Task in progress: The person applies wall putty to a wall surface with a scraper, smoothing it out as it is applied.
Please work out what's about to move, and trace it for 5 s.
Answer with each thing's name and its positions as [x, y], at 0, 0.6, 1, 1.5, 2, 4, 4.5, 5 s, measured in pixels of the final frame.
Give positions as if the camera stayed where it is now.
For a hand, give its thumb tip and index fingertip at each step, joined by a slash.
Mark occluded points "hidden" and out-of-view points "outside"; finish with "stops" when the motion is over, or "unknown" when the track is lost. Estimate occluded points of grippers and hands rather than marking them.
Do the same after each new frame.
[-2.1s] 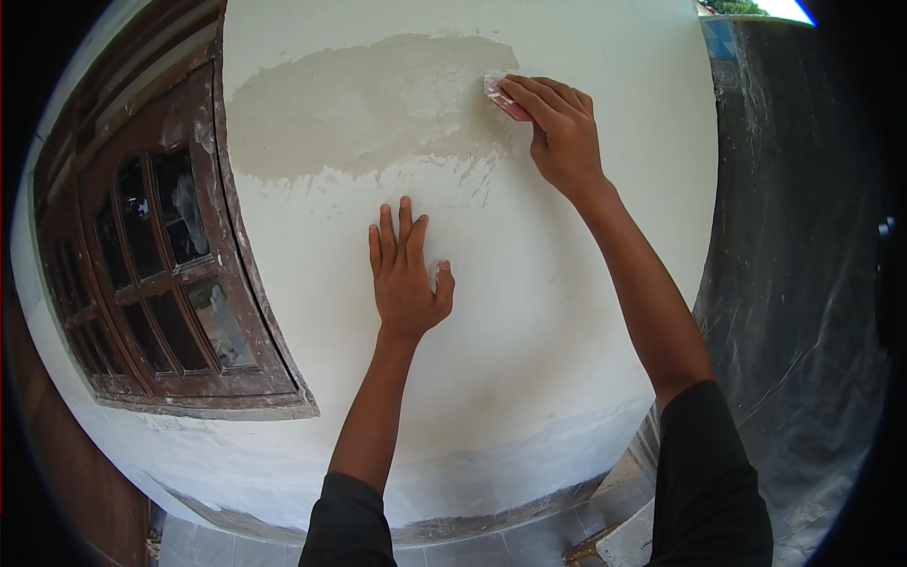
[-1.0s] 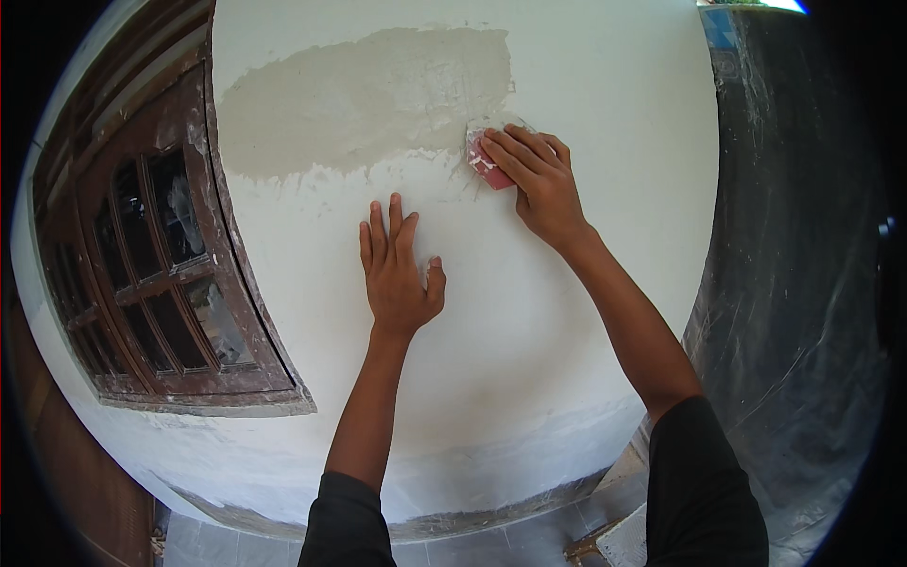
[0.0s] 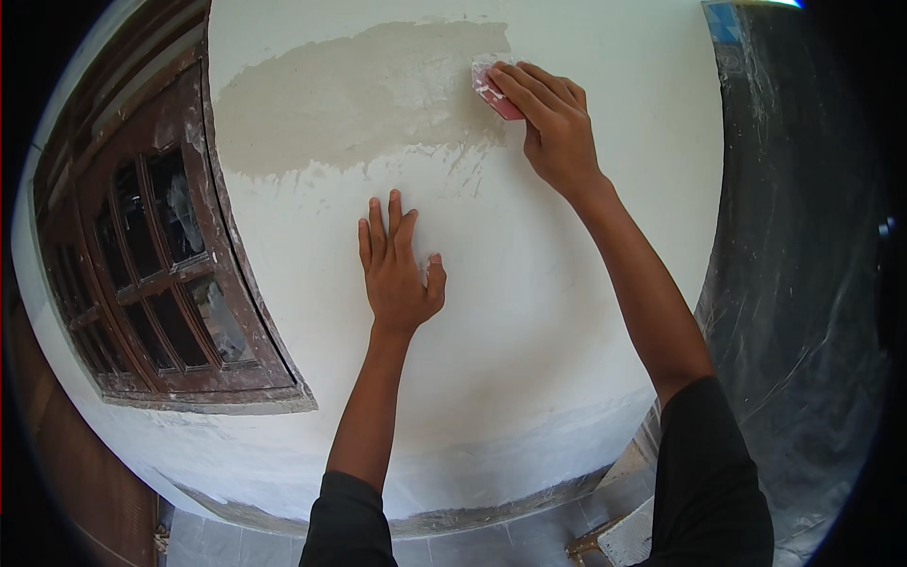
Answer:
red plastic putty scraper: [499, 88] [499, 230] [474, 92] [497, 110] [509, 266] [632, 457] [668, 533] [659, 532]
right hand: [529, 104]/[495, 73] [521, 238]/[488, 215] [503, 113]/[469, 75] [528, 132]/[495, 91] [533, 277]/[502, 251] [635, 462]/[636, 453] [672, 533]/[673, 527] [662, 536]/[663, 531]

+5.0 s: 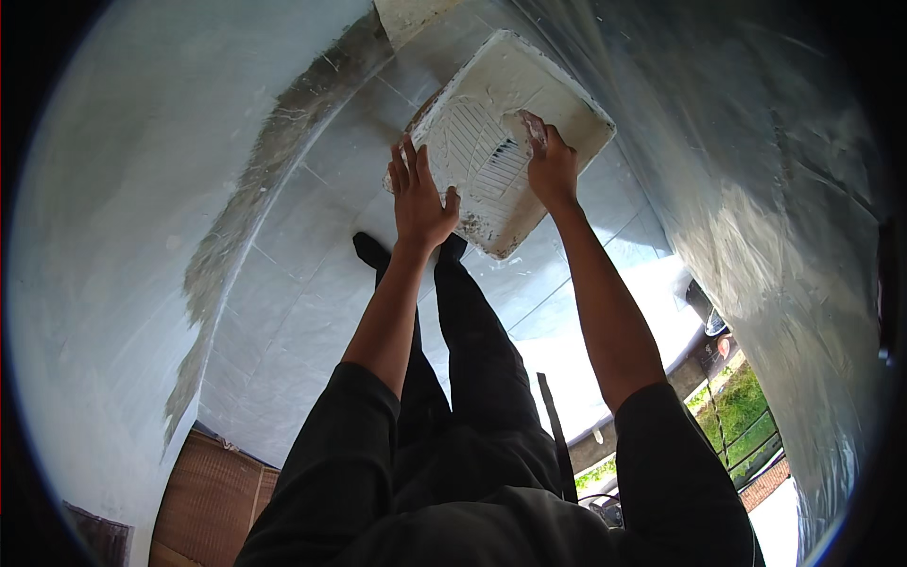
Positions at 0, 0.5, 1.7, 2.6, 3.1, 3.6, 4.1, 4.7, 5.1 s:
red plastic putty scraper: [524, 132] [519, 129] [484, 176] [487, 202] [500, 192] [321, 52] hidden hidden hidden
left hand: [448, 190]/[420, 145] [445, 194]/[420, 148] [431, 190]/[412, 151] [433, 186]/[413, 146] [395, 212]/[361, 165] [160, 218]/[75, 189] unknown
right hand: [533, 140]/[534, 129] [516, 143]/[511, 129] [498, 194]/[485, 172] [495, 219]/[486, 197] [502, 197]/[500, 182] [334, 66]/[328, 17] unknown

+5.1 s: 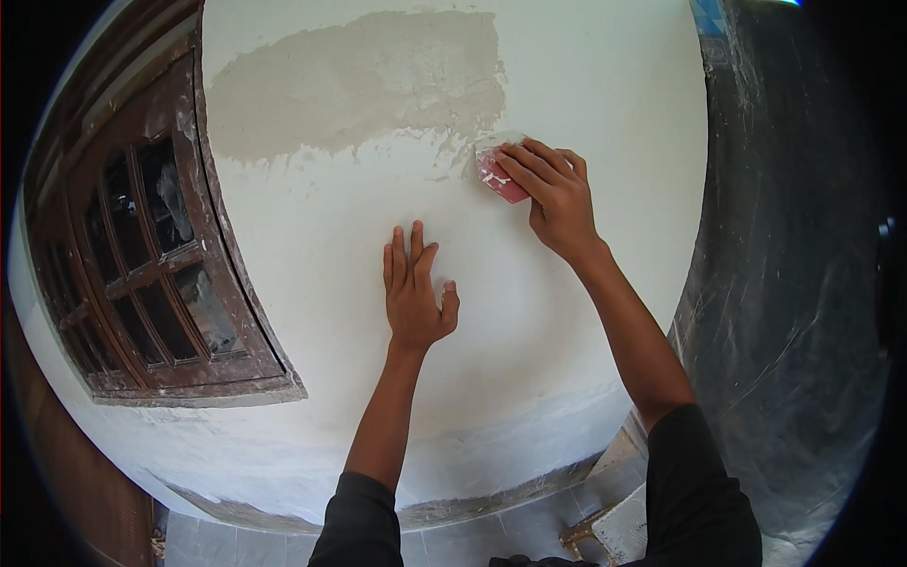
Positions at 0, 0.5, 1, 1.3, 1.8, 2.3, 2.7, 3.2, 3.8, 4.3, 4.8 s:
red plastic putty scraper: [505, 166] [508, 173] [494, 138] [501, 135] [500, 221] [503, 159] [497, 98] [503, 274] [510, 262] [638, 507] [663, 521]
right hand: [538, 182]/[501, 156] [538, 189]/[503, 161] [522, 159]/[490, 123] [533, 156]/[500, 117] [523, 236]/[494, 202] [527, 180]/[498, 143] [523, 126]/[496, 81] [521, 288]/[495, 260] [530, 287]/[502, 256] [641, 511]/[638, 504] [663, 525]/[661, 518]

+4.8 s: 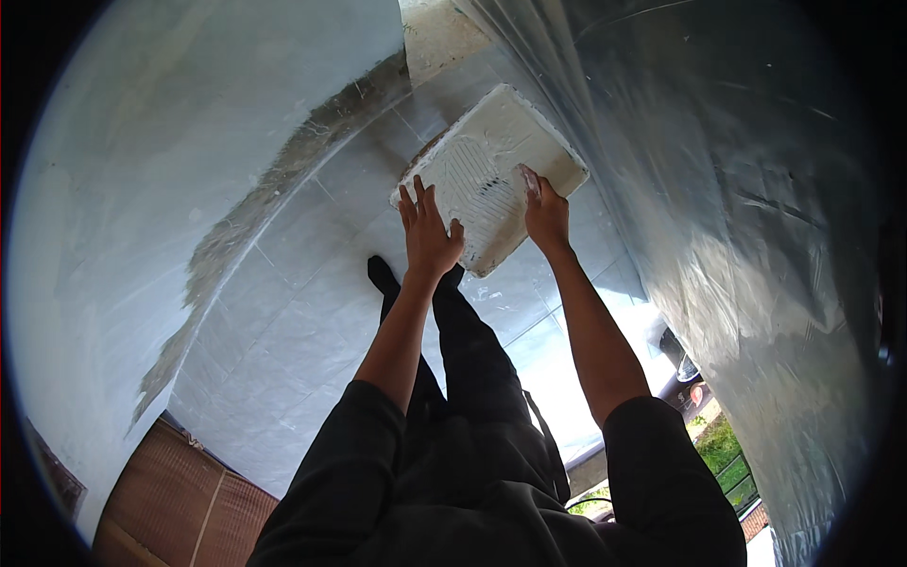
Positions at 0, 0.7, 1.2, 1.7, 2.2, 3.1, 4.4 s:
red plastic putty scraper: [530, 181] [503, 165] [485, 199] [457, 195] [457, 184] [476, 180] [491, 177]
left hand: [452, 224]/[429, 186] [445, 225]/[422, 191] [440, 226]/[418, 193] [438, 228]/[420, 198] [442, 227]/[426, 197] [443, 225]/[428, 195] [415, 195]/[388, 157]
right hand: [529, 191]/[526, 174] [504, 180]/[502, 163] [491, 213]/[480, 198] [470, 212]/[458, 192] [471, 199]/[458, 178] [485, 200]/[481, 178] [494, 181]/[493, 160]

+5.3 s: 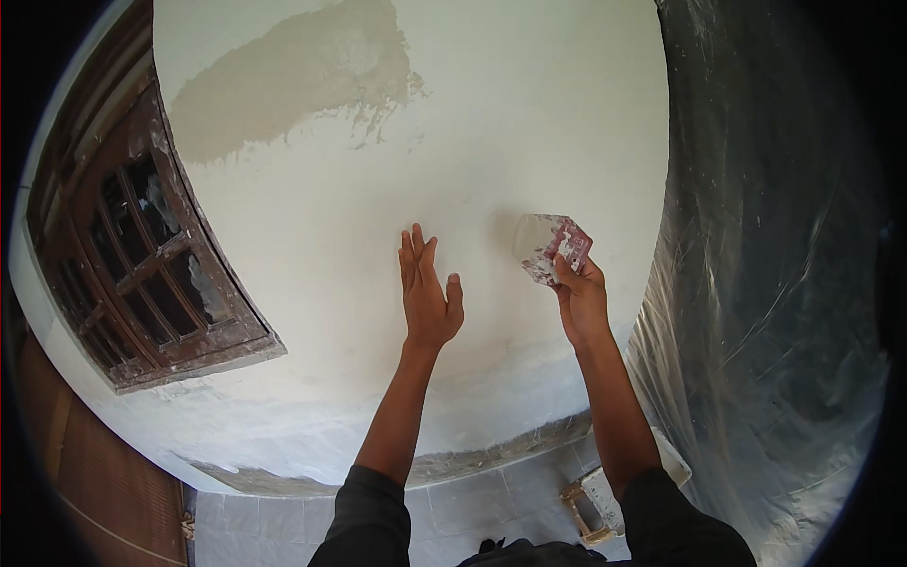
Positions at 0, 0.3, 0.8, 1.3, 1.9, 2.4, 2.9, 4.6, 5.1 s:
red plastic putty scraper: [553, 248] [441, 119] [388, 117] [384, 127] [434, 158] [375, 110] [392, 81] [419, 197] [407, 221]
left hand: [451, 272]/[431, 236] [355, 219]/[332, 186] [355, 221]/[332, 191] unknown
right hand: [556, 253]/[547, 237] [460, 140]/[445, 113] [419, 124]/[378, 107] [414, 135]/[375, 112] [458, 173]/[424, 147] [408, 123]/[370, 96] [424, 102]/[384, 72] [446, 204]/[410, 177] [430, 244]/[396, 216]

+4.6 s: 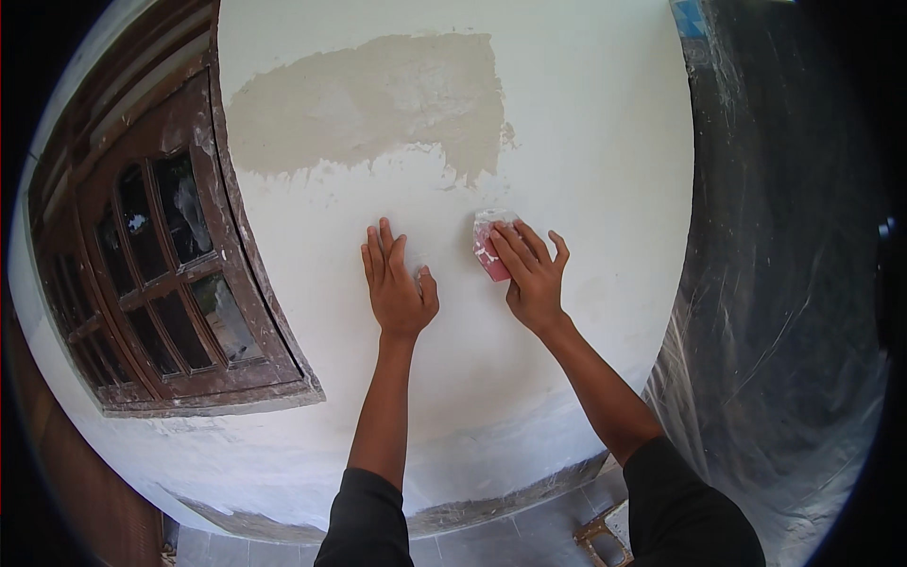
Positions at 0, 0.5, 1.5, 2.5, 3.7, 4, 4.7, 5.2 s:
red plastic putty scraper: [497, 245] [476, 268] [664, 516] [654, 525] [639, 527] [646, 519] [627, 542] [634, 545]
left hand: [420, 268]/[402, 235] [416, 270]/[398, 236] [621, 536]/[615, 513] unknown
right hand: [519, 254]/[494, 224] [494, 293]/[468, 262] [664, 522]/[662, 518] [654, 531]/[654, 523] [643, 535]/[642, 528] [648, 531]/[647, 521] [633, 552]/[631, 539] [640, 552]/[638, 541]

